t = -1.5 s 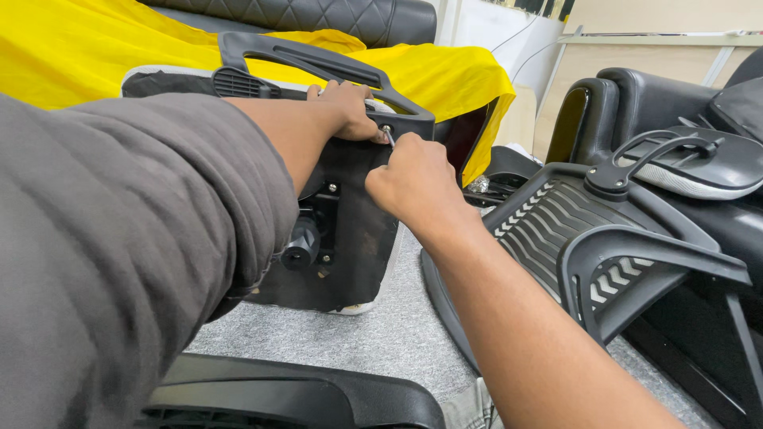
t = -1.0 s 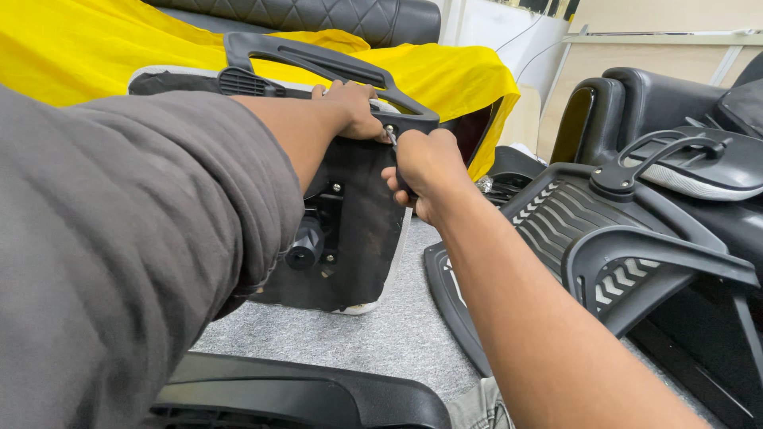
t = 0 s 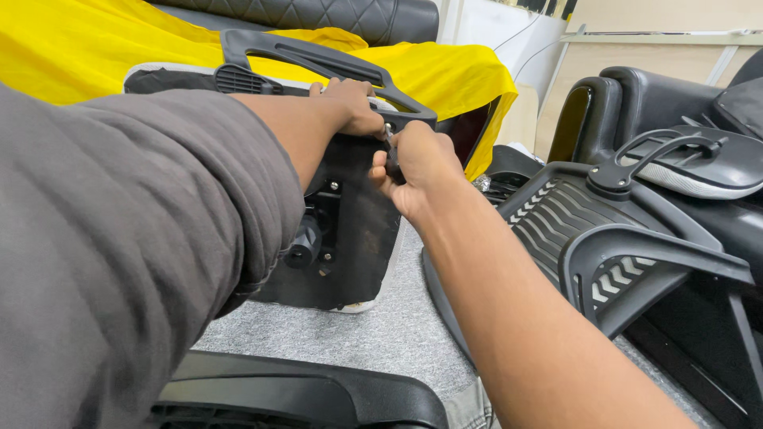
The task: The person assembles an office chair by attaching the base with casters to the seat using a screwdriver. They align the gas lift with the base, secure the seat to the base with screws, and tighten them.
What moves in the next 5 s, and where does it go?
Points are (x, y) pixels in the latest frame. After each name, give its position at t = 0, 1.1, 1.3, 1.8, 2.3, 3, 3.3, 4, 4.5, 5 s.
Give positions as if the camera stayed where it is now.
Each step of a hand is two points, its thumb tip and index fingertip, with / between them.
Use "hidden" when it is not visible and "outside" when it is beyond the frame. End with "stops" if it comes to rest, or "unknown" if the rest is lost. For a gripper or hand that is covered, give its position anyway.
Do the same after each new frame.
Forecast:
black-handled screwdriver: (393, 160) (401, 155) (415, 144) (392, 136) (390, 138) (412, 151) (412, 148) (411, 141) stops
left hand: (383, 138)/(370, 97) (386, 139)/(371, 100) (389, 142)/(371, 97) (387, 141)/(370, 97) (386, 139)/(370, 96) (397, 153)/(393, 122) (405, 158)/(411, 138) (416, 141)/(412, 124) (312, 143)/(277, 113) (362, 145)/(339, 76)
right hand: (398, 138)/(388, 133) (402, 143)/(397, 140) (416, 132)/(399, 137) (398, 171)/(406, 156) (381, 154)/(378, 161) (406, 131)/(405, 136) (401, 146)/(409, 156) (423, 137)/(426, 149) (427, 134)/(432, 159) (411, 169)/(433, 145)

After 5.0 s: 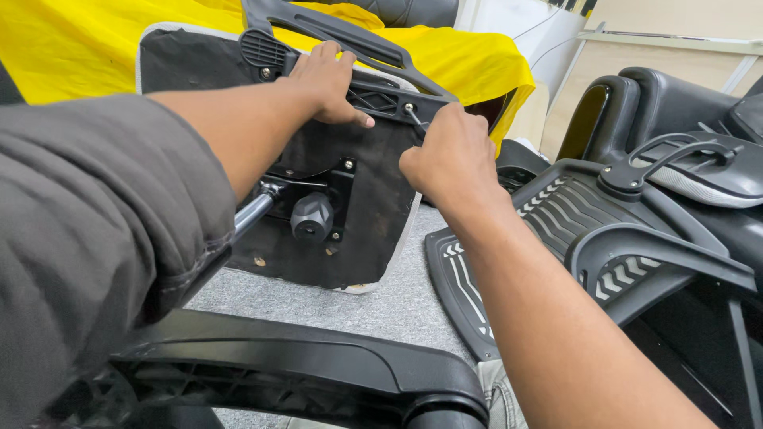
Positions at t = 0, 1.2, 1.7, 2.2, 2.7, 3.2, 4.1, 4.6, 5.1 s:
black-handled screwdriver: (420, 127) (415, 121) (417, 114) (415, 116) hidden hidden (416, 108) hidden hidden
left hand: (370, 129)/(351, 57) (399, 120)/(344, 57) (400, 123)/(343, 59) (399, 121)/(341, 58) (398, 122)/(343, 60) (397, 121)/(344, 60) (399, 122)/(344, 57) (392, 113)/(346, 56) (391, 111)/(345, 56)
right hand: (421, 156)/(445, 134) (424, 130)/(424, 123) (423, 123)/(426, 120) (418, 126)/(426, 127) (415, 108)/(434, 107) (409, 96)/(444, 81) (428, 117)/(440, 96) (403, 136)/(419, 103) (400, 126)/(406, 114)

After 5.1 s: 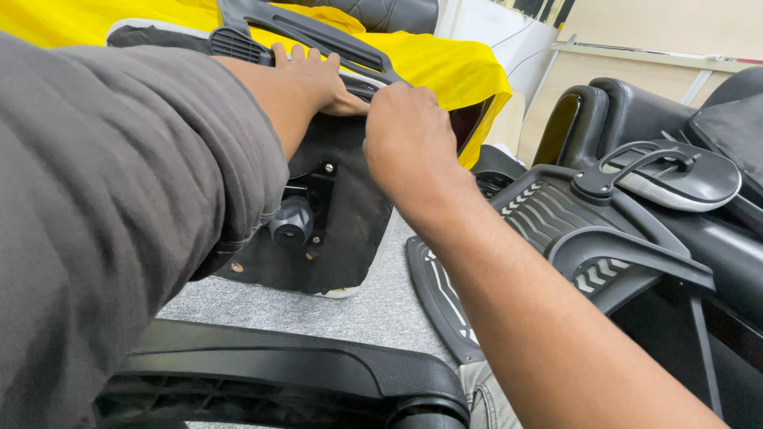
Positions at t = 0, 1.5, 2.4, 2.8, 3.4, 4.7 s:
right hand: (384, 128)/(389, 116) (386, 91)/(411, 81) (404, 97)/(425, 80) (401, 116)/(397, 96) (393, 118)/(419, 89) (399, 118)/(420, 85)

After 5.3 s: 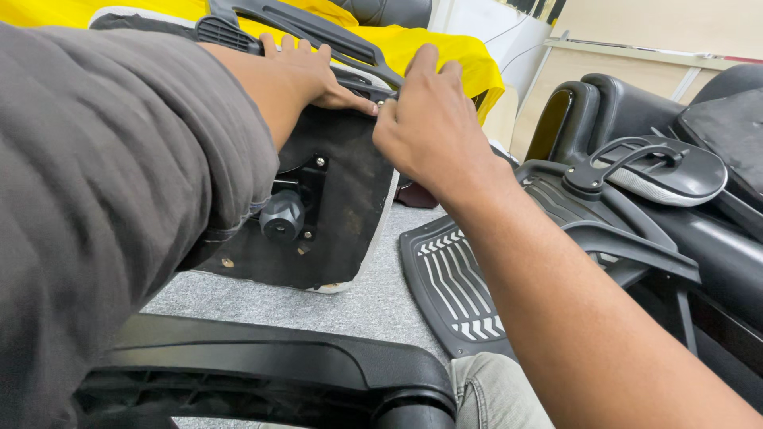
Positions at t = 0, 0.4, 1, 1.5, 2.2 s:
right hand: (396, 108)/(423, 82) (367, 101)/(396, 96) (379, 113)/(403, 84) (388, 118)/(411, 92) (396, 78)/(423, 78)

